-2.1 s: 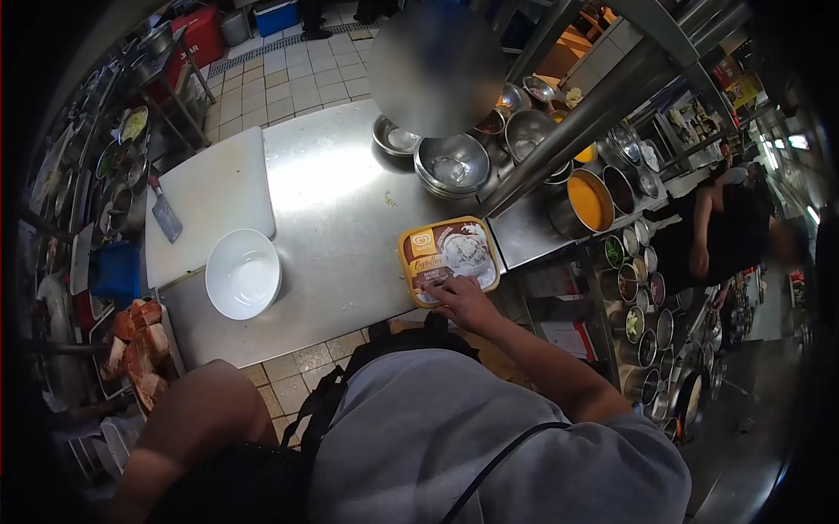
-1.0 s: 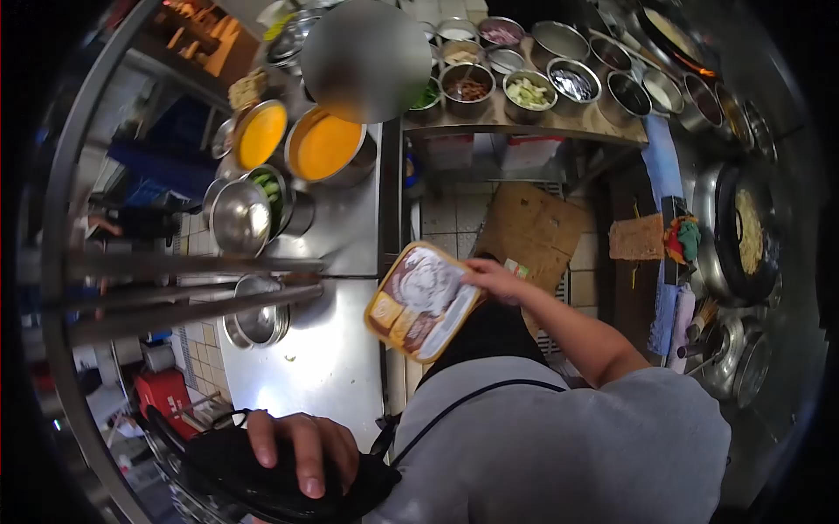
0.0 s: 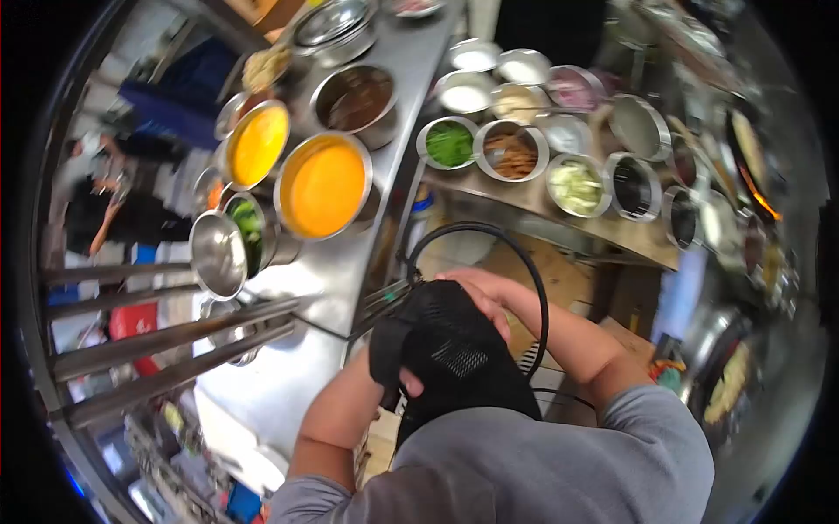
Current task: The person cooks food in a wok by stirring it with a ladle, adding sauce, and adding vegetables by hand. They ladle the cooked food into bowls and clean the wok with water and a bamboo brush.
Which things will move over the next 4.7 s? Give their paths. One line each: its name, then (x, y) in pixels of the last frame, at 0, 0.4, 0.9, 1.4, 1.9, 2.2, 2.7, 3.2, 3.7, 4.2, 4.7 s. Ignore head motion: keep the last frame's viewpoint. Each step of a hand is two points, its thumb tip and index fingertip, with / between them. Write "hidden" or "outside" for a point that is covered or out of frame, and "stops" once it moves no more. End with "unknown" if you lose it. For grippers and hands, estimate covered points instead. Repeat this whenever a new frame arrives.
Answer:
left hand: (421, 405)/(485, 309) (527, 467)/(596, 458) (459, 356)/(465, 341) (408, 367)/(402, 364) (447, 373)/(438, 377) (441, 374)/(427, 383) (493, 333)/(466, 364) (611, 396)/(601, 392) (620, 394)/(609, 392) (588, 422)/(579, 419) (502, 508)/(498, 500)
right hand: (442, 282)/(429, 292) (579, 401)/(559, 382) (602, 471)/(616, 444) (560, 501)/(548, 482) (541, 501)/(533, 487) (531, 501)/(519, 501) (603, 517)/(589, 513) (603, 440)/(600, 439) (594, 414)/(598, 407) (569, 434)/(574, 427) (480, 510)/(487, 505)

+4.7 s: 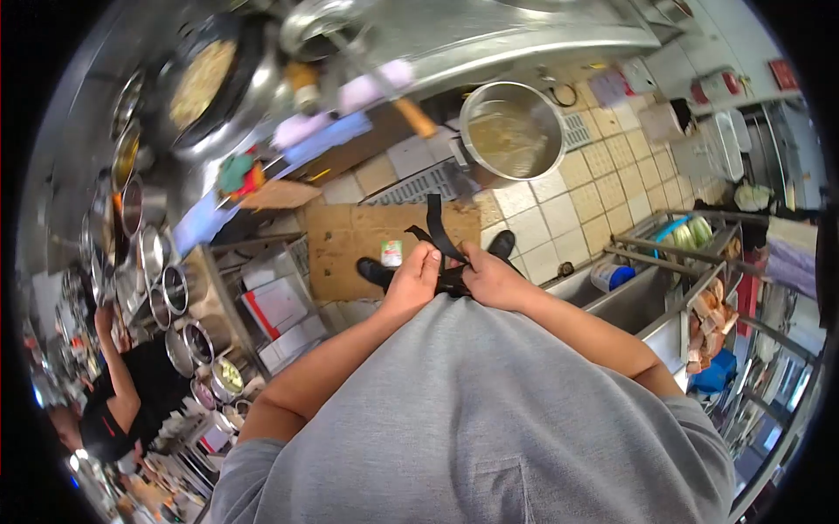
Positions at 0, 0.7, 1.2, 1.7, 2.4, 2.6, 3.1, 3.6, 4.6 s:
left hand: (437, 253)/(437, 261) (608, 132)/(605, 119) outside outside outside outside outside outside (601, 216)/(589, 210)
right hand: (465, 270)/(458, 261) (666, 173)/(665, 169) (630, 88)/(625, 89) (588, 73)/(582, 73) (584, 69)/(580, 66) (577, 76)/(572, 74) (582, 73)/(576, 71) (603, 77)/(599, 78) (586, 138)/(594, 142)

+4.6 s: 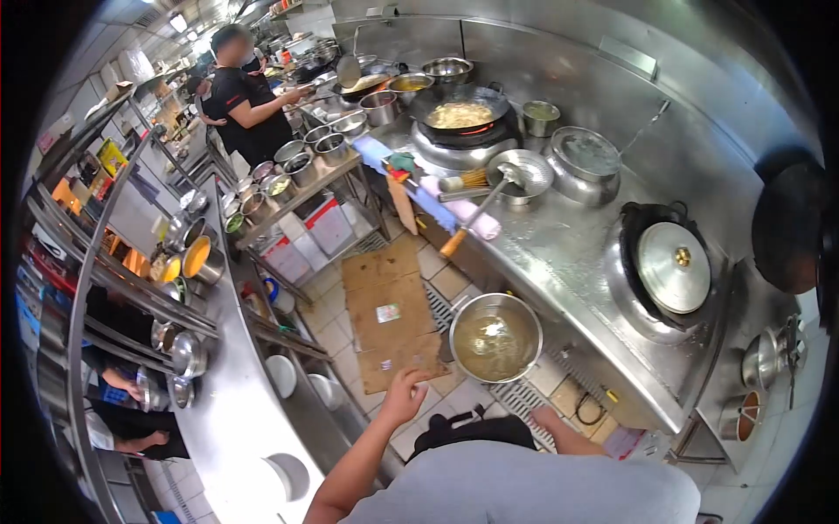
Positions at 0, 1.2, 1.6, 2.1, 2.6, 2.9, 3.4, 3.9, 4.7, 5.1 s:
long steel ladle with wooden handle: (485, 207) (580, 100) (482, 129) (463, 125) (468, 125) (476, 118) (481, 133) (472, 126) (436, 124) (427, 116)
left hand: (428, 388)/(429, 375) (316, 256)/(317, 258) (351, 175)/(351, 180) (416, 118)/(418, 121) (404, 121)/(410, 119) (344, 203)/(346, 207) (325, 221)/(327, 226) (343, 215)/(344, 219) stops
right hand: (529, 411)/(531, 420) (547, 114)/(550, 115) (436, 141)/(452, 145) (415, 133)/(431, 136) (444, 125)/(452, 127) (444, 119)/(450, 121) (447, 144)/(462, 140) (433, 136)/(449, 133) (406, 126)/(410, 128) (407, 109)/(407, 111)

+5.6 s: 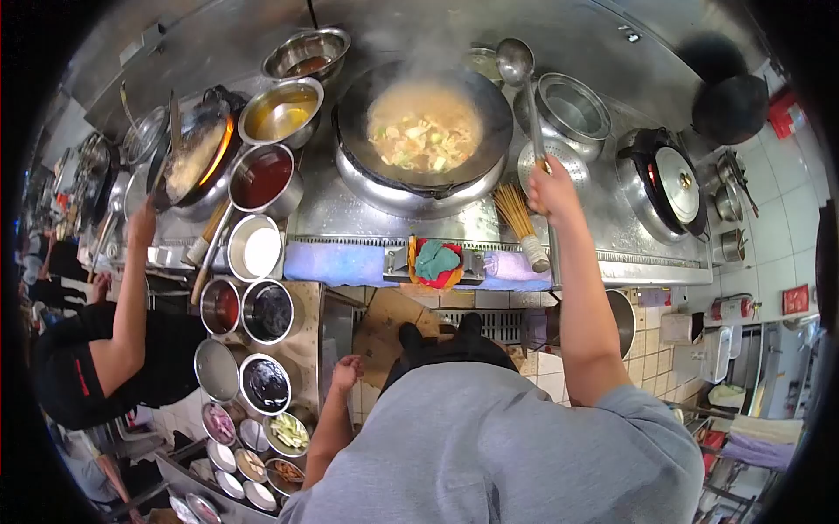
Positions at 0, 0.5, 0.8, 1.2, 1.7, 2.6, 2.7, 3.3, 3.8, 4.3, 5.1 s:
long steel ladle with wooden handle: (534, 121) (515, 178) (504, 190) (477, 169) (491, 182) (481, 179) (516, 193) (514, 161) (317, 267) (292, 295) (284, 287)
left hand: (357, 360)/(360, 359) (359, 355)/(360, 354) (361, 354)/(364, 353) (355, 364)/(356, 363) (358, 377)/(359, 374) (388, 398)/(387, 396) (391, 404)/(390, 402) (359, 376)/(360, 377) (263, 276)/(225, 274) (270, 277)/(236, 276) (268, 277)/(233, 277)
right hand: (530, 169)/(529, 161) (536, 228)/(533, 223) (533, 246)/(530, 240) (501, 236)/(504, 214) (546, 250)/(541, 220) (546, 234)/(532, 212) (584, 252)/(570, 224) (526, 224)/(529, 203) (397, 335)/(389, 300) (355, 347)/(341, 313) (353, 338)/(335, 306)

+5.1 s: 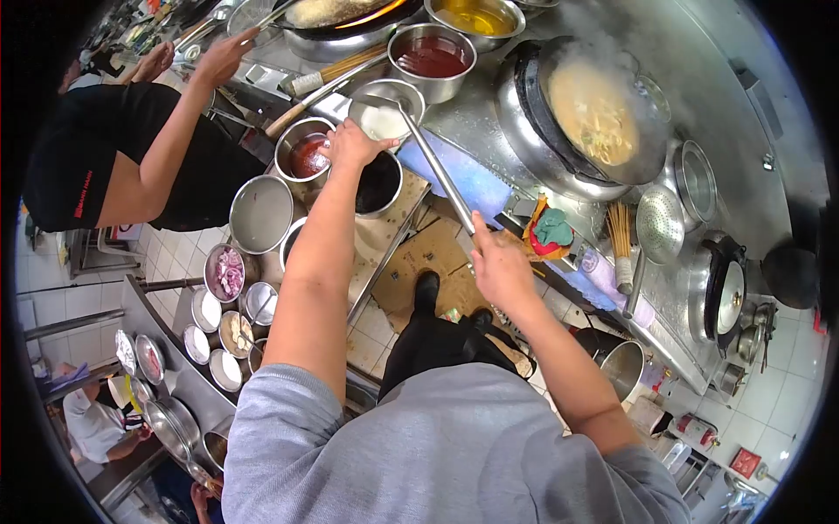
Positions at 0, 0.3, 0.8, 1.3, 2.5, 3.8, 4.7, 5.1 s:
long steel ladle with wooden handle: (433, 164) (425, 182) (433, 163) (435, 169) (434, 169) (430, 173) (502, 175) (652, 207)
left hand: (395, 145)/(349, 124) (395, 143)/(350, 125) (396, 144)/(351, 125) (395, 143)/(348, 124) (391, 145)/(345, 126) (386, 146)/(354, 126) (344, 172)/(332, 163) (460, 242)/(460, 222)
right hand: (476, 256)/(479, 214) (465, 278)/(472, 236) (472, 252)/(477, 213) (479, 265)/(483, 224) (479, 242)/(476, 206) (454, 254)/(459, 225) (562, 245)/(555, 243) (673, 287)/(663, 278)

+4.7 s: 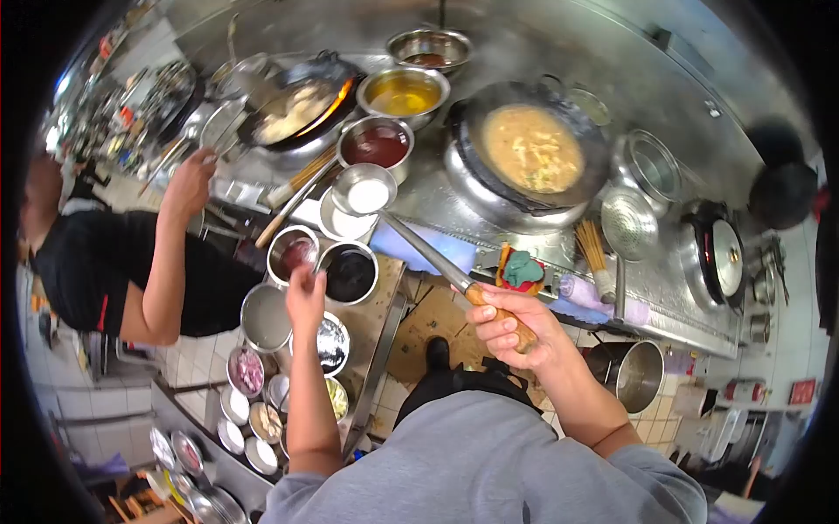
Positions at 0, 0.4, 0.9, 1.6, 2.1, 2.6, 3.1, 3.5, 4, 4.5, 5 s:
long steel ladle with wooden handle: (426, 253) (568, 228) (557, 188) (592, 186) (577, 180) (572, 191) (569, 196) (573, 194) (593, 200) (553, 172) (631, 247)
left hand: (324, 273)/(313, 267) (433, 308)/(429, 292) (425, 353)/(415, 346) (396, 401)/(396, 407) (402, 388)/(399, 392) (405, 379)/(403, 381) (410, 359)/(407, 361) (412, 359)/(407, 360) (406, 363)/(404, 367) stops
right hand: (490, 292)/(484, 292) (615, 288)/(602, 284) (568, 244)/(572, 222) (595, 237)/(599, 216) (578, 236)/(583, 217) (579, 249)/(582, 228) (588, 256)/(590, 233) (587, 256)/(589, 240) (603, 252)/(605, 238) (576, 233)/(574, 209) (667, 310)/(664, 280)

